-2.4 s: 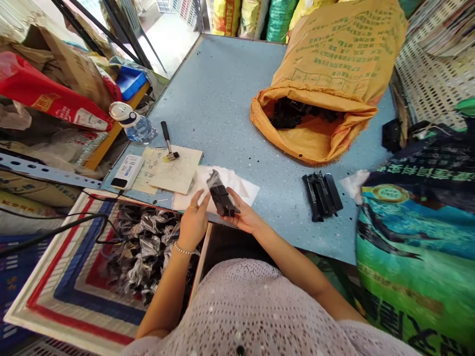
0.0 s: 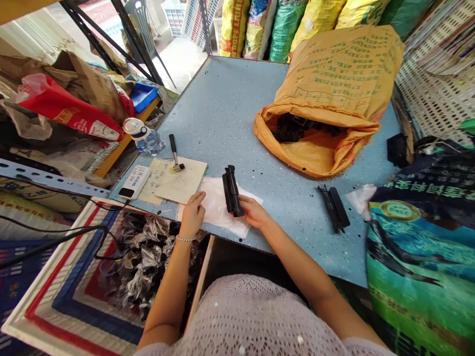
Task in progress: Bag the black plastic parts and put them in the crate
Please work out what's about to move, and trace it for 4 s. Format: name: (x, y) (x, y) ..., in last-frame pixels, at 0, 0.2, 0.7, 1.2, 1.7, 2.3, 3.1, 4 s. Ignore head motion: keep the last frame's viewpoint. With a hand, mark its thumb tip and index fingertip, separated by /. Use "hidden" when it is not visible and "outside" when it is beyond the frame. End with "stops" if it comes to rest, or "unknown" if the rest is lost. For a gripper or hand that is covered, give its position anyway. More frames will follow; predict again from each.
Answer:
black plastic part: (232, 191) (223, 216) (221, 211) (213, 237) hidden hidden hidden hidden
black plastic part: (334, 209) (334, 209) (334, 209) (334, 209) (331, 201) (294, 210) (219, 193) (210, 234)
clear plastic bag: (210, 201) (208, 201) (219, 207) (213, 232) hidden hidden hidden hidden
clear plastic bag: hidden hidden hidden hidden hidden hidden (202, 205) (211, 231)
left hand: (201, 205)/(207, 194) (203, 205)/(205, 188) (227, 239)/(237, 219) (203, 253)/(208, 243) (168, 225)/(166, 227) (182, 212)/(180, 211) (195, 205)/(199, 203) (217, 237)/(219, 221)
right hand: (231, 202)/(229, 200) (230, 221)/(227, 222) (231, 221)/(233, 204) (234, 242)/(229, 243) (332, 206)/(338, 198) (291, 219)/(301, 209) (223, 205)/(222, 199) (236, 224)/(228, 217)

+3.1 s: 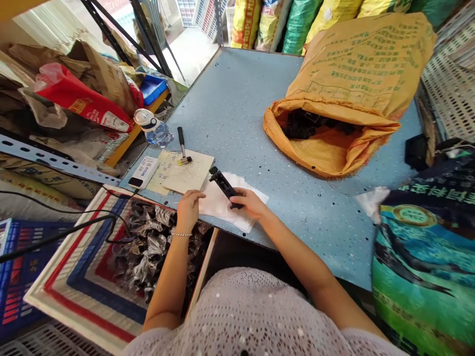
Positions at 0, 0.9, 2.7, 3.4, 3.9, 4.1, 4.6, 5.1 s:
black plastic part: (225, 187) (215, 227) hidden hidden hidden hidden hidden hidden
black plastic part: hidden hidden hidden hidden (358, 223) (339, 224) (374, 240) (374, 240)
black plastic part: hidden hidden hidden hidden (327, 159) (327, 159) (325, 158) (335, 206)
clear plastic bag: (208, 198) (216, 223) hidden hidden hidden hidden hidden hidden
left hand: (201, 198)/(204, 197) (222, 230)/(224, 215) (308, 120)/(300, 111) (327, 166)/(320, 146) unknown
right hand: (228, 199)/(227, 193) (240, 219)/(233, 211) (320, 121)/(310, 124) (327, 172)/(309, 174) (326, 192)/(310, 209) (296, 224)/(294, 230) (314, 164)/(313, 167) (322, 183)/(312, 193)

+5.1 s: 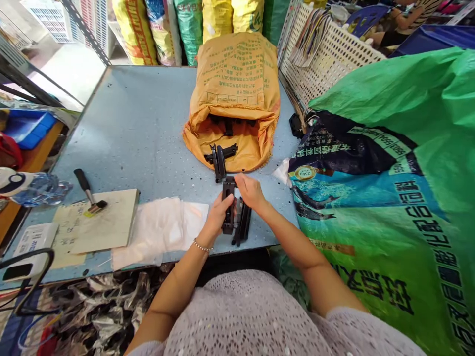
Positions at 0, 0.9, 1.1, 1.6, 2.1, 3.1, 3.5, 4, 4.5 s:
black plastic part: (243, 222) (243, 222) (243, 222) (243, 222) (243, 222) (254, 222) (264, 205) stops
black plastic part: (229, 204) (230, 226) (230, 226) (230, 226) (230, 226) (246, 219) (252, 209) stops
black plastic part: (218, 163) (203, 190) (217, 204) (217, 217) (229, 227) (226, 218) (229, 210) stops
black plastic part: (227, 152) (227, 152) (227, 152) (227, 152) (208, 165) (236, 219) (240, 204) stops
black plastic part: hidden hidden hidden hidden hidden hidden hidden (222, 129) (220, 204)
left hand: (232, 195)/(231, 198) (207, 185)/(205, 182) (217, 192)/(221, 197) (222, 210)/(215, 195) (208, 194)/(202, 182) (236, 220)/(219, 197) (237, 210)/(222, 192) (221, 201)/(216, 190) (218, 190)/(218, 186)
right hand: (234, 180)/(235, 189) (211, 199)/(215, 194) (219, 182)/(223, 187) (218, 190)/(217, 193) (216, 173)/(220, 172) (246, 219)/(248, 199) (240, 181)/(238, 171) (227, 137)/(224, 143) (217, 182)/(224, 186)

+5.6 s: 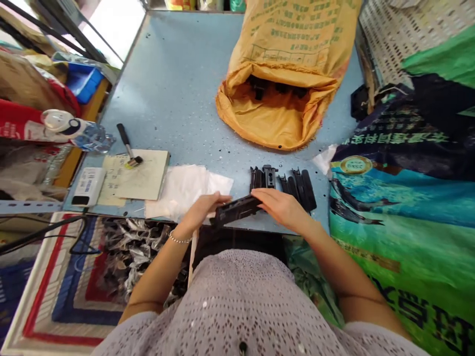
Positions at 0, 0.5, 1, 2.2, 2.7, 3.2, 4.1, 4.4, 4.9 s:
black plastic part: (257, 179) (257, 179) (257, 179) (257, 179) (257, 179) (255, 195) (178, 192) (189, 185) (185, 198)
black plastic part: (237, 209) (220, 180) (183, 184) (184, 204) (157, 236) hidden hidden hidden hidden
clear plastic bag: hidden hidden (170, 195) (166, 200) (155, 233) hidden hidden hidden hidden
clear plastic bag: hidden hidden hidden hidden hidden hidden (181, 199) (169, 192) (171, 190)
left hand: (222, 194)/(230, 204) (170, 208)/(166, 210) (173, 202)/(157, 189) (163, 210)/(163, 190) (165, 261)/(173, 247) unknown
right hand: (258, 205)/(248, 196) (227, 194)/(223, 193) (192, 198)/(190, 198) (191, 208)/(190, 219) (197, 238)/(191, 235) (264, 185)/(247, 182) (182, 188)/(185, 192) (189, 191)/(190, 186) (181, 194)/(185, 184)

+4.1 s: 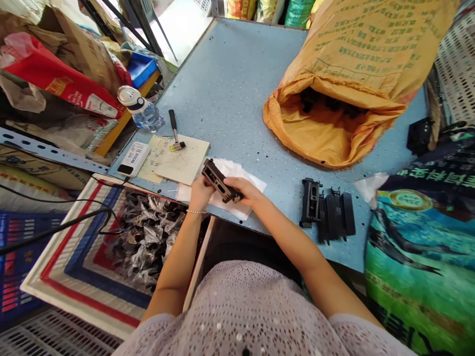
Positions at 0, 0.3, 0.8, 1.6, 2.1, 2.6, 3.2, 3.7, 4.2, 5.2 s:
black plastic part: (328, 217) (328, 217) (328, 217) (328, 217) (328, 217) (328, 217) (328, 217) (328, 217) (332, 220) (222, 172)
black plastic part: (220, 182) (229, 178) (222, 189) hidden hidden hidden hidden hidden hidden hidden
black plastic part: (310, 203) (310, 203) (310, 203) (312, 203) (321, 159) (228, 171) (220, 179) (202, 236) hidden hidden
clear plastic bag: (215, 190) (206, 181) (210, 179) hidden hidden hidden hidden hidden hidden hidden
clear plastic bag: hidden hidden hidden hidden (221, 181) (211, 181) (217, 177) (196, 233) hidden hidden
left hand: (218, 183)/(208, 185) (195, 181)/(197, 181) (207, 197)/(216, 179) (194, 210)/(195, 209) (223, 183)/(219, 185) (203, 185)/(207, 182) (216, 201)/(226, 183) (200, 236)/(205, 219) (210, 209)/(208, 215) (214, 185)/(207, 185)
right hand: (227, 179)/(224, 184) (229, 184)/(228, 180) (221, 185)/(221, 177) (323, 198)/(313, 184) (310, 176)/(316, 164) (228, 175)/(228, 181) (222, 189)/(224, 175) (237, 237)/(222, 221) (336, 206)/(314, 200) (229, 184)/(223, 184)

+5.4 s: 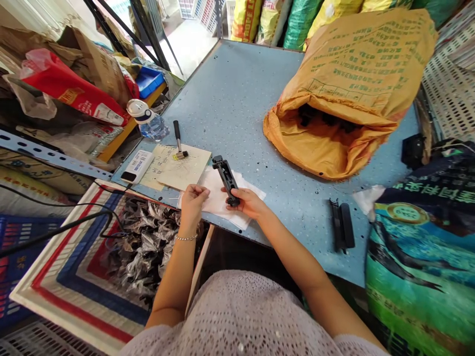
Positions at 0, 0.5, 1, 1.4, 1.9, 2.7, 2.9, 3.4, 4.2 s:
black plastic part: (342, 225) (342, 225) (342, 225) (342, 225) (342, 225) (252, 179) (223, 178) (233, 178) (211, 195)
black plastic part: (227, 181) (224, 186) (226, 194) (227, 201) hidden hidden hidden hidden hidden
clear plastic bag: (212, 193) (210, 195) (215, 186) (226, 196) hidden hidden hidden hidden hidden
clear plastic bag: hidden hidden hidden hidden hidden (223, 190) (221, 193) (213, 190) (212, 188)
left hand: (211, 192)/(205, 193) (200, 194)/(207, 190) (215, 207)/(221, 188) (213, 227)/(220, 211) unknown
right hand: (229, 190)/(223, 191) (231, 202)/(228, 196) (233, 200)/(233, 200) (224, 240)/(214, 219) (322, 211)/(306, 195) (250, 194)/(245, 191) (227, 188)/(225, 190) (233, 188)/(230, 190) unknown

